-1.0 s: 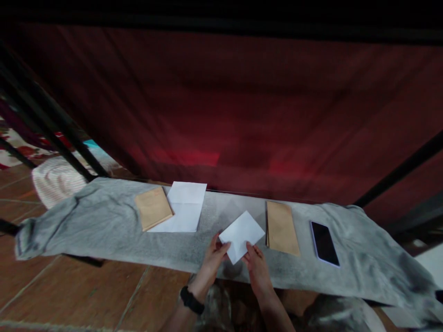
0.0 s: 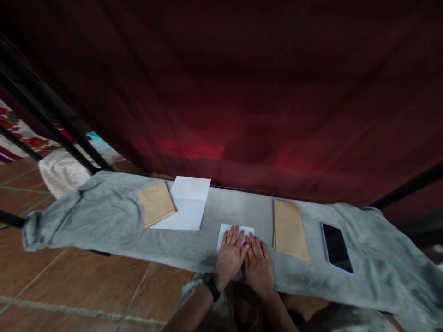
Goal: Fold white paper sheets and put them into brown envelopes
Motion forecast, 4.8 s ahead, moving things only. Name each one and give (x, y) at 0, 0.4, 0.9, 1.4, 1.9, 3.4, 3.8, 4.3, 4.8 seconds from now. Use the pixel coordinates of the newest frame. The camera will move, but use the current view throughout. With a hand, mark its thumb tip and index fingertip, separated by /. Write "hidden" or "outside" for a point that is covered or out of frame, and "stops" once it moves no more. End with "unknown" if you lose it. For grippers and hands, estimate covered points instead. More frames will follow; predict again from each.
left hand: (245, 246)/(244, 232) (232, 242)/(228, 227) (231, 242)/(226, 227) (239, 242)/(235, 227) (231, 235)/(234, 225) (243, 241)/(241, 226) (233, 240)/(232, 225) (239, 242)/(232, 225) (239, 242)/(231, 225)
right hand: (247, 255)/(244, 240) (247, 252)/(245, 239) (244, 246)/(248, 232) (246, 248)/(247, 233) (246, 248)/(248, 233) (250, 249)/(251, 234) (241, 240)/(242, 227) (246, 242)/(253, 229) (249, 264)/(249, 247)

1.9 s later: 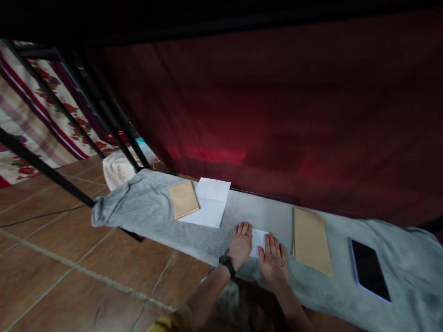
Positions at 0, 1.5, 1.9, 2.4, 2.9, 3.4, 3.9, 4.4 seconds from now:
left hand: (249, 236)/(252, 227) (261, 244)/(259, 229) (251, 242)/(250, 227) (256, 244)/(250, 227) (257, 244)/(249, 227) (276, 248)/(277, 236) (254, 246)/(251, 229) (226, 235)/(228, 224)
right hand: (263, 251)/(266, 237) (267, 252)/(269, 238) (258, 242)/(260, 230) (264, 245)/(271, 233) (266, 267)/(267, 251) (268, 268)/(266, 257) stops

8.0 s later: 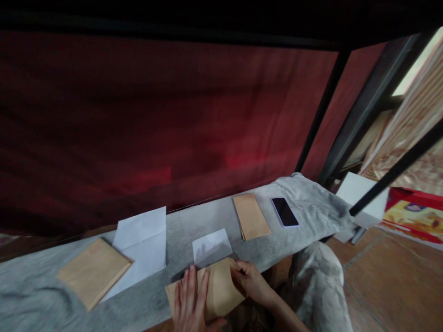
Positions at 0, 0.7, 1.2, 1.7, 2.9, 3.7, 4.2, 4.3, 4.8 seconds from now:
folded white paper sheet: (212, 248) (212, 248) (212, 248) (212, 248) (212, 236) (218, 246) (220, 251) (219, 252) (217, 250)
brown envelope: (207, 292) (212, 302) (221, 307) (219, 313) (177, 309) (183, 309) (189, 304) (189, 303) (193, 292)
left hand: (217, 313)/(206, 275) (220, 320)/(215, 278) (227, 308)/(226, 285) outside/(224, 295) (184, 326)/(168, 292) (194, 317)/(175, 286) (197, 314)/(183, 280) (197, 311)/(184, 278) (200, 303)/(184, 275)

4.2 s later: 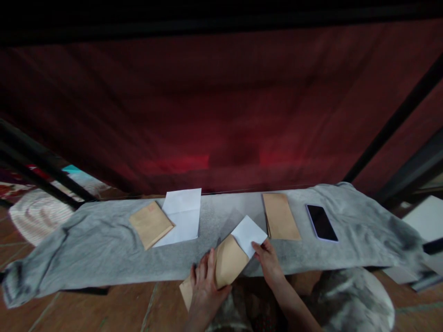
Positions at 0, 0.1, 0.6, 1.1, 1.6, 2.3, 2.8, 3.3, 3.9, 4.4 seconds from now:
brown envelope: (215, 272) (214, 271) (219, 264) (223, 260) (226, 256) (226, 236) (225, 239) (241, 223) (236, 222) (237, 223)
left hand: (219, 283)/(212, 251) (220, 281)/(213, 250) (223, 276)/(214, 247) (226, 275)/(218, 249) (230, 271)/(222, 246) (208, 258)/(200, 253) (241, 257)/(237, 255) (238, 239)/(234, 233) (232, 243)/(234, 233) (239, 231)/(241, 222)
right hand: (253, 243)/(253, 237) (252, 243)/(251, 239) (251, 245)/(251, 249) unknown

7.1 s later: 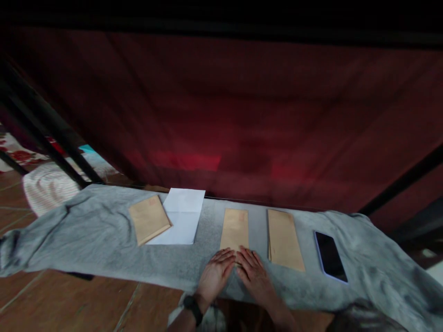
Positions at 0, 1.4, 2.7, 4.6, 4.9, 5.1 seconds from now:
left hand: (233, 265)/(239, 259) (246, 228)/(247, 216) (223, 258)/(224, 243) (225, 257)/(221, 241) stops
right hand: (241, 268)/(236, 254) (237, 279)/(234, 262) (241, 281)/(242, 262) unknown

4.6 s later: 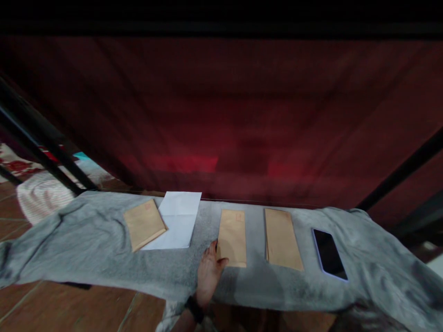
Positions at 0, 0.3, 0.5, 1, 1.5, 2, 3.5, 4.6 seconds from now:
left hand: (221, 260)/(217, 244) (221, 259)/(218, 244) (221, 260)/(217, 246) (246, 233)/(242, 219) (247, 232)/(245, 220) (236, 257)/(239, 241) (223, 251)/(219, 242) (233, 261)/(230, 249)

